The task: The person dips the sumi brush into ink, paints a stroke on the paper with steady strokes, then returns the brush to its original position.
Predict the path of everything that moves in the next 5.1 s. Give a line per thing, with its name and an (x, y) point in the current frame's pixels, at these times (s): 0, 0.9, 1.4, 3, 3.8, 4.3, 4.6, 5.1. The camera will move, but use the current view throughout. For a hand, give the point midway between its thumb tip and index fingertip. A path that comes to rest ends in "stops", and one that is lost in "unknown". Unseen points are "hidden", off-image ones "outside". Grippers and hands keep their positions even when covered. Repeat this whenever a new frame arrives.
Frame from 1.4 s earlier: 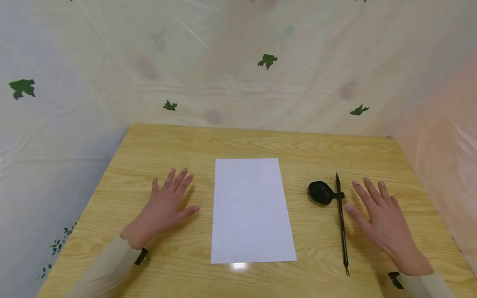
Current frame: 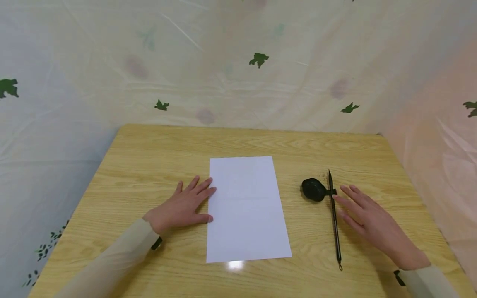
dark sumi brush: (335, 218) (333, 217) (330, 217) (333, 204) (370, 184) (369, 173) (364, 170) (357, 169)
right hand: (336, 205) (333, 218) (332, 218) (332, 197) (357, 178) (359, 173) (358, 170) (352, 168)

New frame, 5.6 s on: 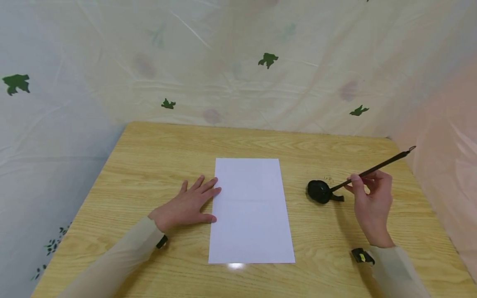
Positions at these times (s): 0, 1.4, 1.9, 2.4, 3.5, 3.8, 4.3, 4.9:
dark sumi brush: (364, 174) (364, 175) (365, 175) (368, 176) (375, 176) (372, 176) (365, 175) (360, 174)
right hand: (359, 172) (360, 175) (361, 176) (364, 175) (368, 175) (365, 175) (358, 176) (354, 176)

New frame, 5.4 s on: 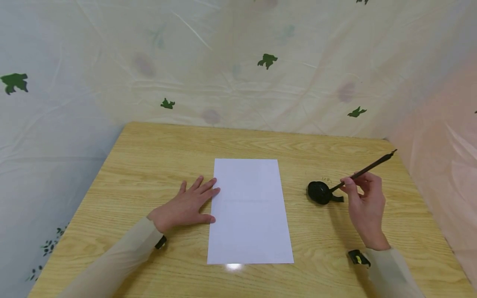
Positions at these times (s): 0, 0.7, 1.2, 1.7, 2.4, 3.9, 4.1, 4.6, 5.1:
dark sumi brush: (357, 175) (363, 177) (367, 176) (369, 174) (368, 173) (384, 173) (384, 173) (374, 171) hidden
right hand: (351, 175) (357, 177) (362, 177) (364, 173) (362, 172) (376, 173) (375, 173) (361, 172) unknown

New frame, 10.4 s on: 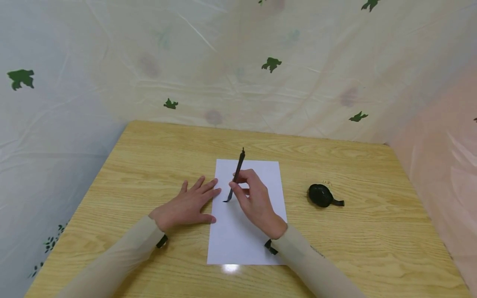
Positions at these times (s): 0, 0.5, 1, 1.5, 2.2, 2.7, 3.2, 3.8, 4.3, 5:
dark sumi brush: (236, 176) (238, 177) (242, 177) (245, 177) (250, 178) (251, 178) (253, 178) (256, 178) (258, 178) (260, 179)
right hand: (233, 181) (235, 182) (238, 182) (242, 182) (245, 182) (247, 182) (249, 182) (251, 183) (253, 183) (256, 184)

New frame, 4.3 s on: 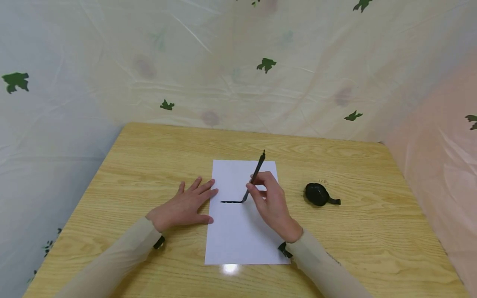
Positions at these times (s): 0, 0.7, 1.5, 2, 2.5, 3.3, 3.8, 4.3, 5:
dark sumi brush: (254, 178) (256, 179) (261, 179) (263, 180) (265, 179) (269, 179) (271, 179) stops
right hand: (250, 182) (252, 184) (256, 184) (258, 185) (260, 185) (264, 184) (265, 184) (267, 184) (270, 184)

